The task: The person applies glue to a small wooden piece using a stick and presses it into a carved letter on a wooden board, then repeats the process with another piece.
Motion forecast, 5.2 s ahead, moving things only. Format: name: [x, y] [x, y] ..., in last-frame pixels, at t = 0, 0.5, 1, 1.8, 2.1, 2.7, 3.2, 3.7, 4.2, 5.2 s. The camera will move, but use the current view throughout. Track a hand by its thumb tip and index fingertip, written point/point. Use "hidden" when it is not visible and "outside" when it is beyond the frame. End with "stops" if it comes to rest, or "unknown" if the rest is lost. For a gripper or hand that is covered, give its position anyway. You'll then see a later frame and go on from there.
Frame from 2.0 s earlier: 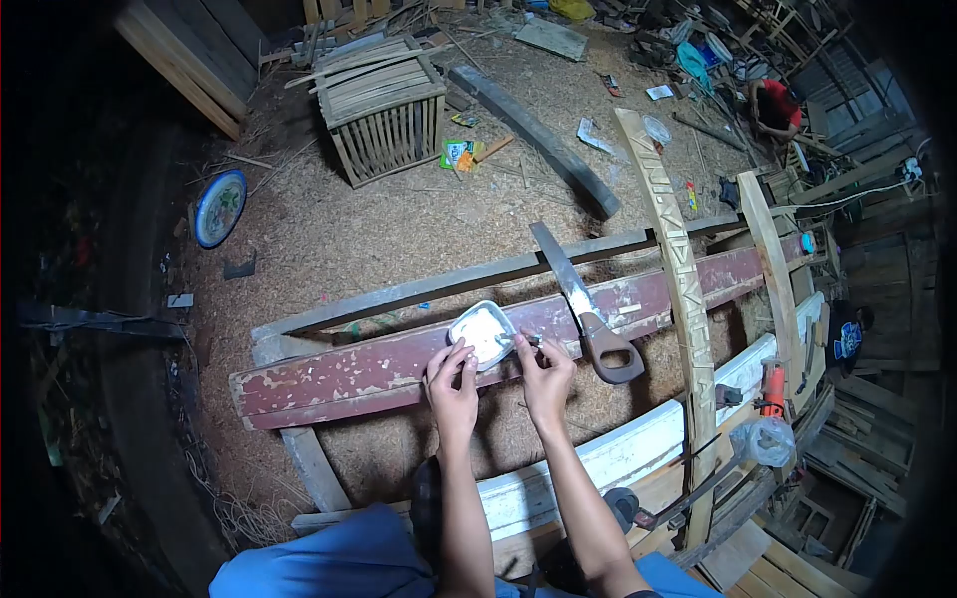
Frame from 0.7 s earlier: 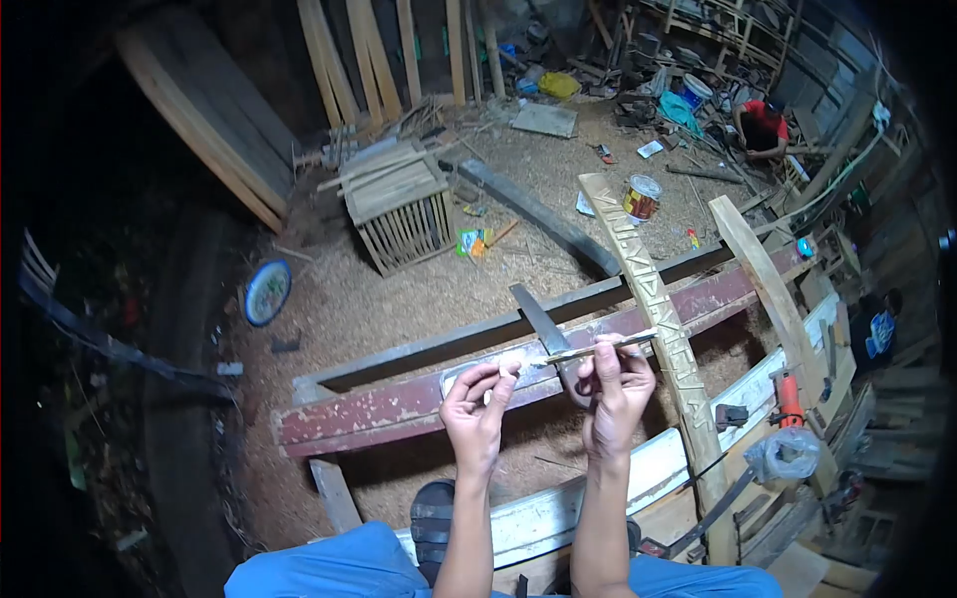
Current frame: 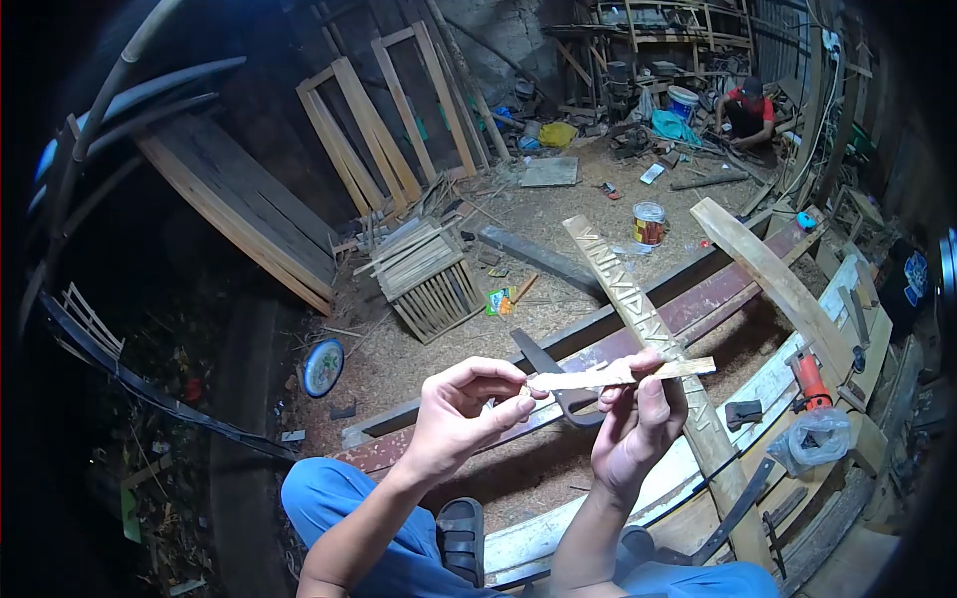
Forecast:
thin wooden glue stick: [621, 375] [581, 384] [555, 390] [549, 391] [550, 394] [553, 398] [567, 393] [555, 393] [566, 391] [564, 395]
tiny wooden piece: [537, 392] [498, 399] [485, 415] [487, 414] stops
left hand: [526, 401]/[518, 373] [488, 406]/[482, 384] [479, 423]/[478, 399] [484, 425]/[474, 400] [482, 424]/[474, 399] [485, 428]/[480, 404] stops
right hand: [650, 380]/[628, 360] [605, 379]/[593, 371] [577, 386]/[571, 378] [577, 384]/[563, 377] [584, 388]/[568, 382] [585, 389]/[571, 384] [598, 387]/[582, 380] [592, 379]/[572, 383] [600, 383]/[582, 381] [608, 382]/[582, 384]

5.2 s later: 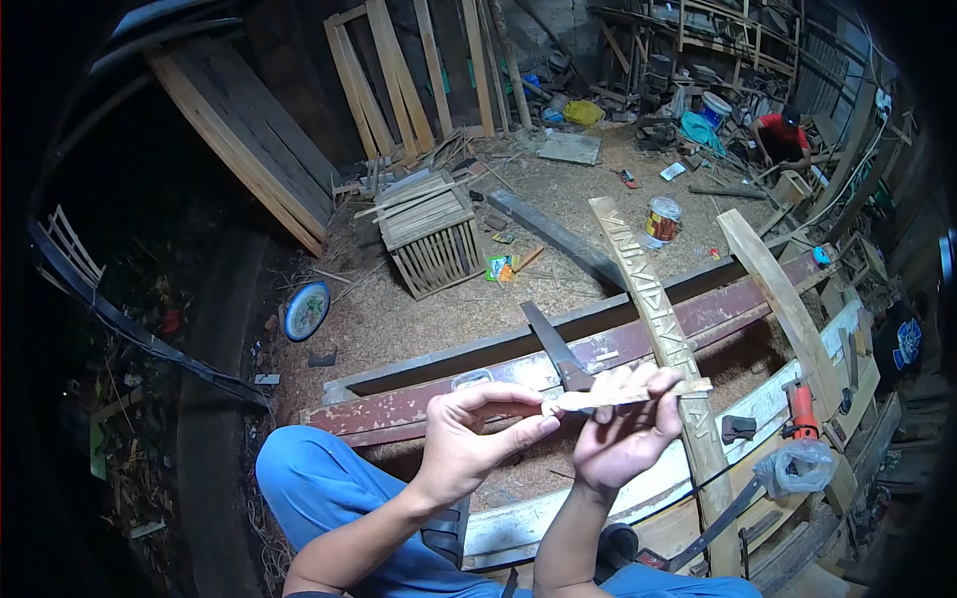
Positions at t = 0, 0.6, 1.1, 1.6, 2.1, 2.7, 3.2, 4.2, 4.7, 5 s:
right hand: [681, 388]/[652, 386] [673, 392]/[646, 389] [681, 402]/[659, 393] [675, 405]/[651, 398] [682, 399]/[659, 397] [671, 408]/[649, 398] [676, 404]/[654, 396] [671, 397]/[648, 392] [679, 396]/[656, 383] [666, 399]/[653, 379]

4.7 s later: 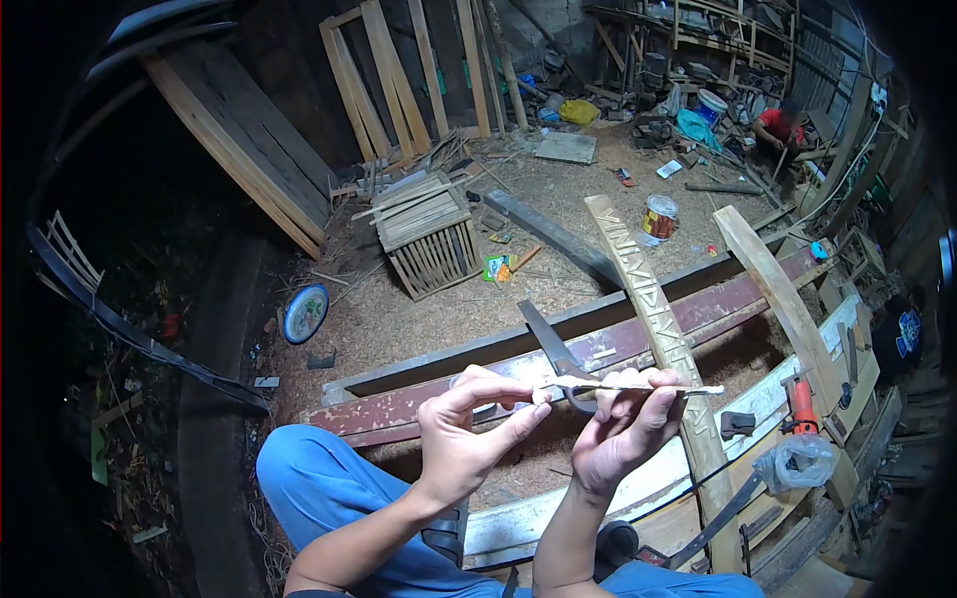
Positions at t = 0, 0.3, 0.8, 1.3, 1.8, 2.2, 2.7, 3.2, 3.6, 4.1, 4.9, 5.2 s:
thin wooden glue stick: [634, 387] [636, 387] [549, 371] [514, 371] [524, 376] [534, 381] [527, 378] [529, 379] [551, 367] [476, 358] [482, 360] hidden
tiny wooden piece: [541, 395] [540, 394] [521, 384] [512, 384] [520, 386] [522, 385] [519, 386] [519, 384] [509, 378] [441, 347] [475, 339] [484, 335]
left hand: [533, 410]/[527, 389] [533, 407]/[526, 385] [517, 396]/[509, 368] [514, 399]/[505, 368] [519, 399]/[512, 369] [522, 399]/[514, 371] [520, 401]/[512, 371] [518, 397]/[506, 368] [513, 391]/[502, 364] [443, 347]/[437, 339] [477, 343]/[473, 335] [484, 343]/[477, 328]
right hand: [673, 390]/[650, 378] [660, 394]/[647, 374] [549, 365]/[559, 340] [519, 375]/[523, 353] [531, 381]/[533, 359] [537, 380]/[540, 361] [536, 385]/[538, 363] [538, 385]/[540, 363] [556, 367]/[561, 348] [483, 358]/[487, 352] [510, 365]/[529, 352] [519, 351]/[529, 342]

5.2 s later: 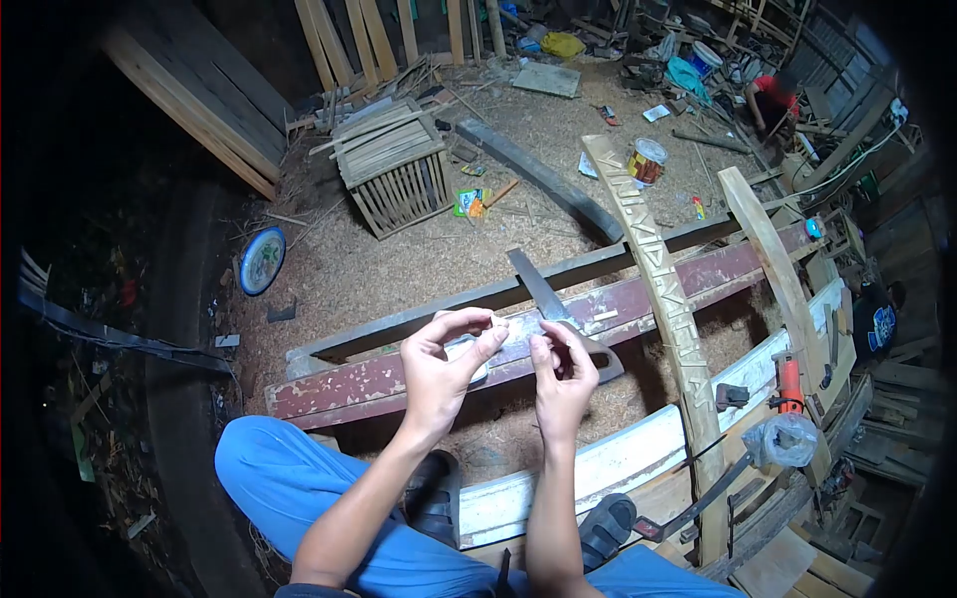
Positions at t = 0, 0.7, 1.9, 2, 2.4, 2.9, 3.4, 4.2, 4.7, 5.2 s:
tiny wooden piece: [499, 321] [643, 426] [627, 437] [626, 438] [632, 446] [631, 440] [629, 439] [770, 427] [733, 421] [714, 399]
left hand: [500, 332]/[489, 311] [641, 440]/[645, 414] [616, 444]/[629, 422] [617, 443]/[629, 423] [611, 448]/[632, 430] [609, 440]/[632, 421] [612, 434]/[631, 416] [657, 399]/[668, 374] [704, 421]/[708, 408] [691, 412]/[703, 399]
right hand: [537, 334]/[546, 321] [657, 429]/[641, 416] [637, 444]/[622, 426] [635, 447]/[621, 422] [635, 462]/[634, 429] [626, 455]/[635, 420] [624, 450]/[631, 422] [772, 434]/[779, 424] [732, 423]/[740, 422] [720, 401]/[726, 402]

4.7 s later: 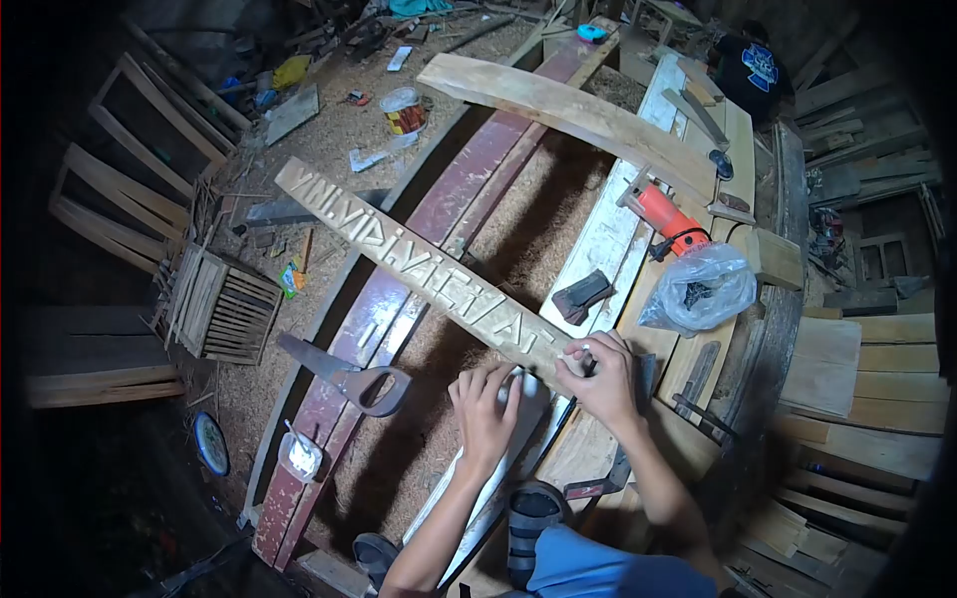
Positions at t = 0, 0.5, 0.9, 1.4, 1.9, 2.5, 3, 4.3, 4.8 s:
tiny wooden piece: [561, 356] [533, 334] stops
left hand: [518, 381]/[513, 365] [521, 363]/[523, 341] [523, 365]/[527, 341] [525, 350]/[527, 329] [522, 361]/[529, 329] [529, 358]/[533, 327] [528, 357]/[534, 328] [527, 358]/[529, 339] [525, 358]/[527, 339]
right hand: [562, 359]/[573, 350] [546, 328]/[554, 325] stops

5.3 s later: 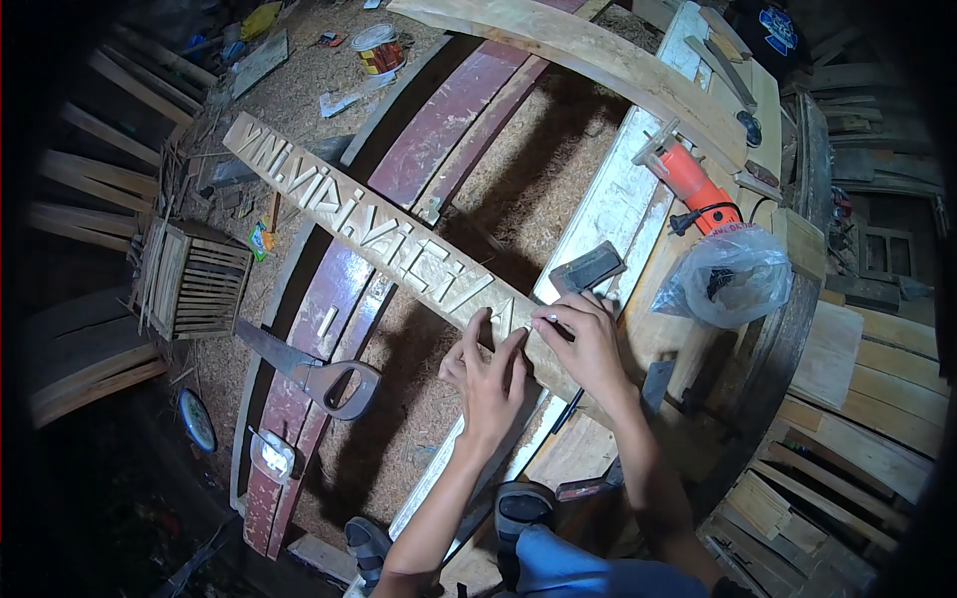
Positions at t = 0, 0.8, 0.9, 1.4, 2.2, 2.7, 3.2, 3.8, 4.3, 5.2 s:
tiny wooden piece: [531, 324] [529, 323] [531, 321] [538, 325] [539, 325] [542, 326] [541, 326] [540, 325] [542, 328] [552, 339]
right hand: [538, 322]/[540, 314] [542, 320]/[539, 315] [547, 325]/[542, 316] [545, 336]/[551, 318] [548, 334]/[552, 310] [547, 334]/[551, 310] [549, 335]/[551, 310] [547, 332]/[550, 306] [548, 341]/[554, 308] [568, 343]/[561, 319]

